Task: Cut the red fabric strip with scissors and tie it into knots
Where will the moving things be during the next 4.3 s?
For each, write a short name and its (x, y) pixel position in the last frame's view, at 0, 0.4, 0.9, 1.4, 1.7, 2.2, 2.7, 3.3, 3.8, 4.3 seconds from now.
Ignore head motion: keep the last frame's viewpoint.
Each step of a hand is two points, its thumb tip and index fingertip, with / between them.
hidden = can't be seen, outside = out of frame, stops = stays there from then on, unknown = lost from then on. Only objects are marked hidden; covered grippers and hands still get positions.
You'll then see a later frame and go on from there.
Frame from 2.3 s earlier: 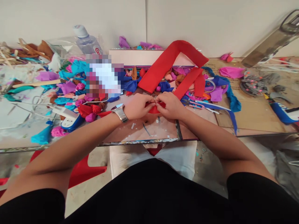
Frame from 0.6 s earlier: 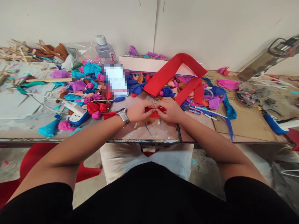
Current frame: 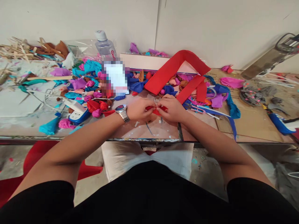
red fabric strip: (156, 111) (154, 111) (154, 110) (154, 109) (153, 108) (154, 110) (154, 105) (153, 97) stops
left hand: (153, 109)/(154, 110) (147, 107)/(148, 108) (143, 106)/(146, 107) (143, 107)/(144, 107) (141, 103)/(142, 104) (144, 107)/(144, 107) (145, 97)/(143, 99) (138, 96)/(138, 95) (133, 92)/(140, 86) (130, 90)/(138, 88)
right hand: (157, 109)/(158, 110) (159, 109)/(161, 110) (162, 108)/(163, 109) (162, 107)/(163, 108) (164, 107)/(165, 108) (161, 108)/(162, 109) (165, 103)/(165, 104) (170, 98)/(170, 100) (172, 96)/(172, 98) (173, 95)/(173, 97)

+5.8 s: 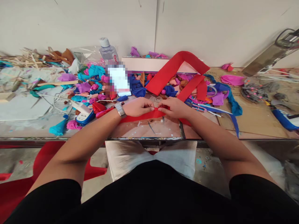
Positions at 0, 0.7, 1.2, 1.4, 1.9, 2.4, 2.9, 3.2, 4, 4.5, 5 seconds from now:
red fabric strip: (154, 114) (154, 116) (154, 117) (155, 120) (155, 122) (154, 123) (154, 123) (155, 123) (154, 114) stops
left hand: (154, 109)/(151, 113) (147, 111)/(143, 113) (150, 113)/(147, 115) (152, 116)/(149, 116) (153, 118)/(150, 119) (150, 121)/(147, 122) (149, 119)/(147, 119) (150, 118)/(147, 119) (156, 109)/(155, 111) (155, 112)/(152, 115) (154, 111)/(151, 114)
right hand: (159, 110)/(158, 109) (168, 116)/(165, 113) (178, 120)/(172, 117) (175, 123)/(164, 121) (179, 127)/(168, 125) (186, 121)/(161, 118) (177, 118)/(158, 114) (175, 119)/(159, 114) (155, 111)/(159, 111) (155, 112)/(157, 113) (156, 109)/(155, 109)

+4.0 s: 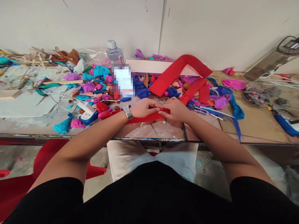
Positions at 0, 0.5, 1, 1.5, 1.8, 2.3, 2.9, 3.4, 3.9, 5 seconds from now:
left hand: (160, 110)/(158, 113) (158, 113)/(155, 116) (157, 112)/(154, 115) (157, 111)/(155, 115) (156, 111)/(155, 114) (157, 109)/(154, 113) (158, 108)/(157, 111) (158, 106)/(156, 111) (156, 108)/(155, 110) (152, 109)/(154, 111)
right hand: (158, 113)/(161, 113) (158, 113)/(160, 114) (159, 110)/(158, 110) (160, 109)/(160, 110) (159, 109)/(159, 110) (160, 108)/(159, 108) (160, 107)/(158, 108) (160, 108)/(159, 108) (160, 106)/(160, 107) (159, 107)/(161, 109)

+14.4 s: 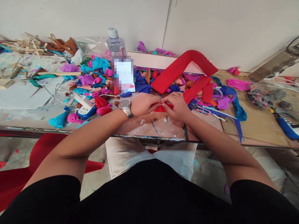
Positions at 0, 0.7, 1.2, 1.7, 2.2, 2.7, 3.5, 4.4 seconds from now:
left hand: (159, 105)/(159, 105) (159, 106)/(160, 107) (159, 107)/(160, 108) (158, 110)/(157, 109) (159, 107)/(158, 109) (160, 107)/(158, 109) (156, 108)/(152, 111) (158, 109)/(156, 112)

